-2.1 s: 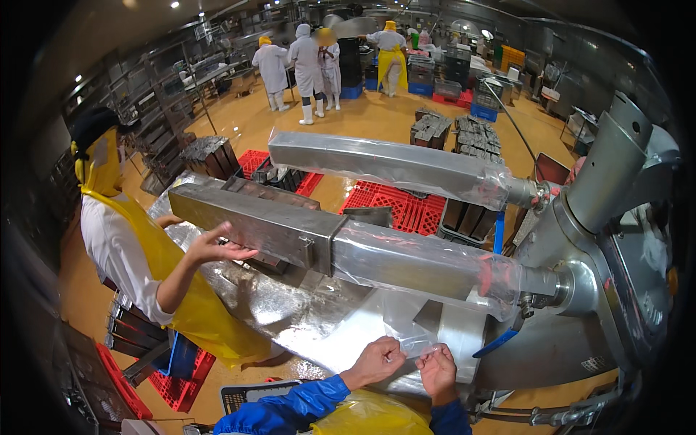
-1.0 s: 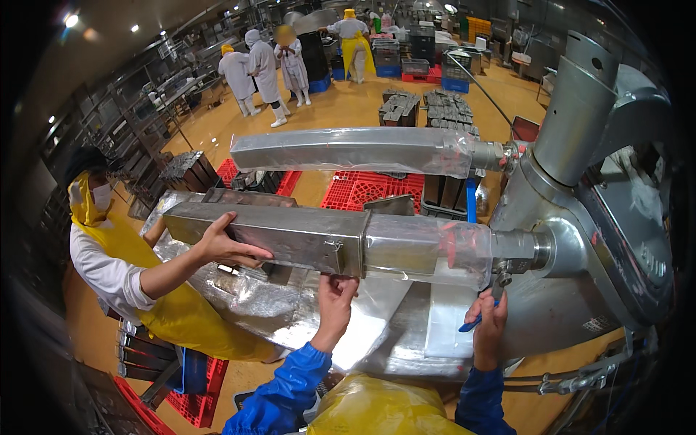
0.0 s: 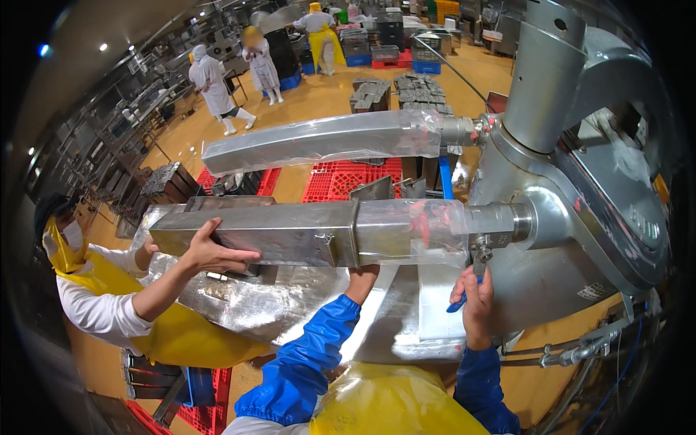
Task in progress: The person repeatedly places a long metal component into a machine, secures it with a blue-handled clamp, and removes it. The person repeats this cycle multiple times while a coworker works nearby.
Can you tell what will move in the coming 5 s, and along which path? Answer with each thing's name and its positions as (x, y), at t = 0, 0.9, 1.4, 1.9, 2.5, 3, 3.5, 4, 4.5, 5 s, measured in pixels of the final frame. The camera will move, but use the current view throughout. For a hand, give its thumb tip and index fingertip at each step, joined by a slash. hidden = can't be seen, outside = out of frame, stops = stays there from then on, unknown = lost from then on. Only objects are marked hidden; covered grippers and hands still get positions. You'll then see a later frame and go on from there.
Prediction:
blue valve lever: (462, 299) (465, 299) (443, 288) (387, 288) (471, 282) (464, 296) (459, 290) stops
clear plastic bag: hidden hidden hidden hidden (336, 290) (359, 288) (387, 324) (296, 288) (183, 231) (197, 239)
left hand: (375, 253)/(370, 242) (394, 255)/(389, 241) (400, 255)/(396, 242) (314, 246)/(306, 238) (342, 290)/(335, 278) (377, 306)/(372, 293) (386, 324)/(385, 313) (270, 287)/(275, 289) (167, 238)/(171, 238) (214, 246)/(211, 246)
right hand: (469, 273)/(465, 275) (469, 274)/(465, 275) (462, 272)/(454, 276) (473, 264)/(455, 262) (484, 267)/(487, 262) (478, 275)/(460, 271) (399, 334)/(399, 332) (312, 257)/(311, 261) (203, 212)/(201, 217) (239, 215)/(239, 220)

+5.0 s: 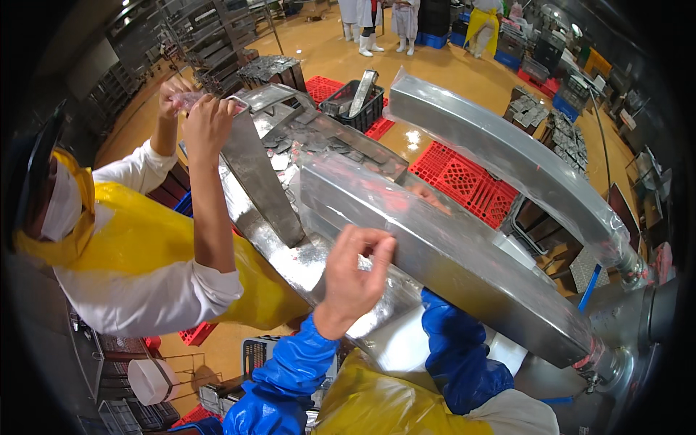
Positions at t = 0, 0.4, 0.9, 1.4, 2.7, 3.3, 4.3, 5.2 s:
clear plastic bag: (348, 201) (417, 257) (552, 329) (509, 301) (506, 296) (491, 280) (502, 291) (571, 340)
left hand: (389, 242)/(386, 240) (508, 334)/(510, 329) (564, 359)/(562, 357) (573, 396)/(592, 385) (557, 337)/(582, 324) (561, 346)/(585, 329) (556, 347)/(584, 332) (412, 392)/(411, 381)
right hand: (419, 199)/(415, 203) (501, 288)/(489, 286) (548, 402)/(538, 382) (565, 394)/(550, 381) (569, 390)/(546, 389) (472, 375)/(468, 377) outside (417, 349)/(422, 349)

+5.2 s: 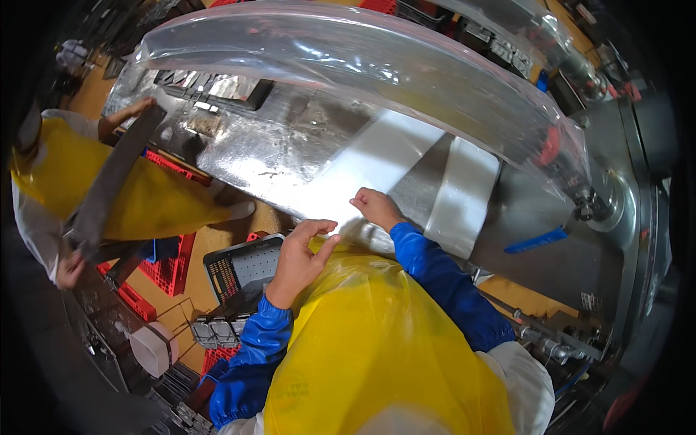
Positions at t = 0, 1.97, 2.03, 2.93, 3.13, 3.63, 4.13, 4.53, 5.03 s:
blue valve lever: (537, 240) (537, 240) (537, 240) (537, 240) (537, 240) (535, 240) (521, 228) (510, 215) (512, 204)
clear plastic bag: (346, 220) (421, 199) (420, 198) (427, 205) (418, 213) (439, 194) (486, 197) (447, 183) (389, 170)
left hand: (338, 239)/(333, 227) (386, 208)/(398, 197) (382, 206)/(394, 195) (409, 222)/(397, 229) (393, 206)/(383, 212) (432, 173)/(414, 131) (485, 210)/(477, 179) (435, 165)/(417, 146) (372, 163)/(358, 132)
right hand: (352, 200)/(359, 202) (431, 231)/(439, 220) (438, 228)/(451, 219) (452, 220)/(446, 225) (445, 231)/(435, 239) (534, 233)/(536, 221) (523, 214)/(520, 213) (539, 208)/(529, 203) (561, 207)/(545, 194)

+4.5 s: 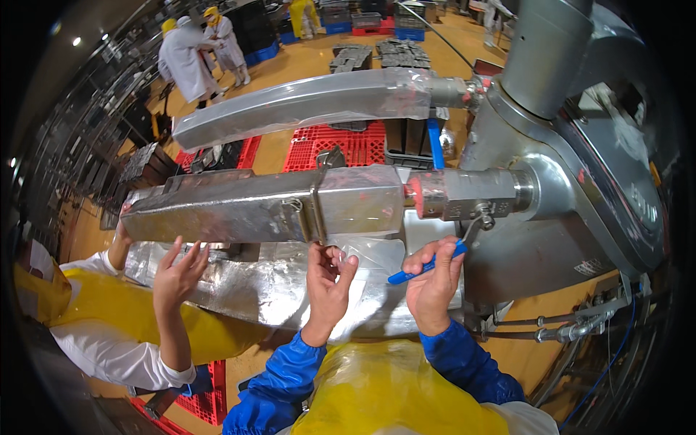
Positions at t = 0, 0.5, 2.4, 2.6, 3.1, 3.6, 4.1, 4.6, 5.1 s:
blue valve lever: (426, 264) (421, 256) (463, 270) stops
clear plastic bag: (370, 266) (337, 272) (328, 286) (280, 272) (173, 225) (198, 220) (246, 210) (291, 212) (294, 222)
left hand: (354, 258)/(337, 251) (315, 275)/(301, 256) (313, 304)/(315, 303) (255, 289)/(260, 291) (147, 236)/(153, 234) (225, 227)/(224, 225) (380, 222)/(377, 214) (463, 230)/(461, 217) (391, 376)/(390, 368)
right hand: (451, 243)/(442, 244) (464, 232)/(447, 231) (350, 271)/(350, 274) (284, 251)/(288, 257) (186, 201)/(185, 205) (258, 189)/(258, 191) (397, 271)/(390, 275) (435, 301)/(430, 303) (370, 306)/(375, 307)

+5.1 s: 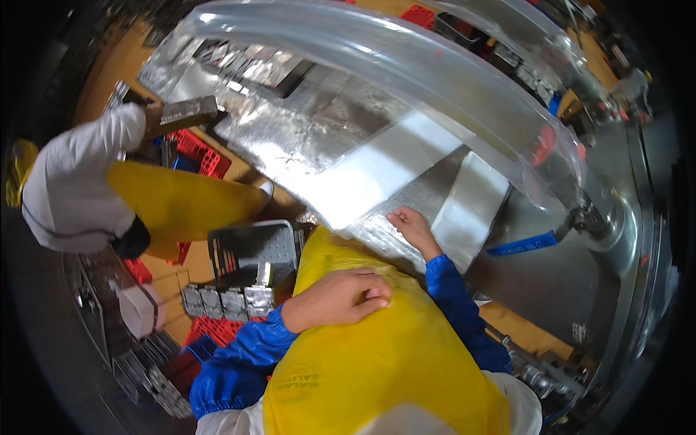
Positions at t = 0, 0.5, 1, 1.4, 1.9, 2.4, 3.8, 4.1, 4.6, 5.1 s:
clear plastic bag: hidden hidden (359, 195) (392, 186) (400, 179) (406, 185) (421, 187) (407, 203) (428, 159) (472, 188)
left hand: (384, 307)/(387, 297) (354, 337)/(349, 337) (333, 284)/(334, 284) (378, 184)/(369, 187) (390, 200)/(383, 202) (378, 212)/(384, 203) (397, 204)/(391, 198) (391, 203)/(387, 189) (404, 155)/(396, 123) (456, 189)/(455, 149)
right hand: (388, 216)/(392, 220) (353, 212)/(361, 205) (358, 202)/(363, 202) (401, 208)/(407, 208) (414, 210)/(422, 206) (408, 223)/(412, 216) (425, 221)/(425, 222) (485, 240)/(477, 229) (533, 229)/(531, 219) (528, 227)/(530, 219)

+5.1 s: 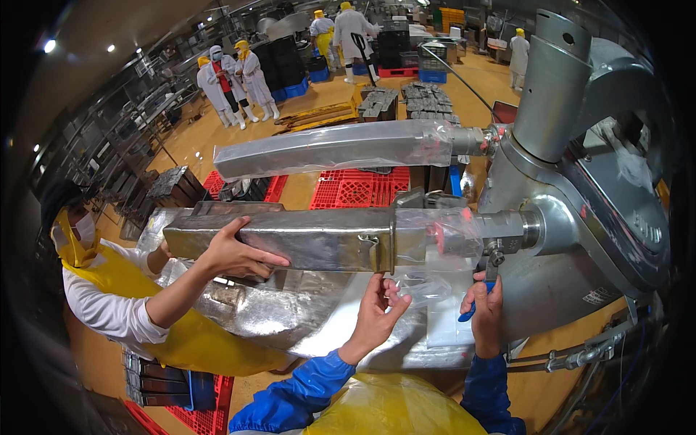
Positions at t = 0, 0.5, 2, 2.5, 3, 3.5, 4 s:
blue valve lever: (474, 304) (477, 299) (498, 288) (473, 302) stops
clear plastic bag: (419, 291) (436, 293) (340, 302) (366, 314) (397, 334) (335, 315) (200, 246)
left hand: (408, 299)/(393, 274) (431, 300)/(418, 282) (324, 304)/(317, 292) (357, 314)/(349, 299) (394, 336)/(390, 324) (328, 329)/(330, 329) (187, 256)/(192, 255)
right hand: (479, 284)/(477, 277) (474, 286)/(475, 284) (497, 277)/(501, 266) (509, 270)/(491, 262) (409, 345)/(409, 337) (350, 295)/(350, 298) (231, 241)/(225, 242)

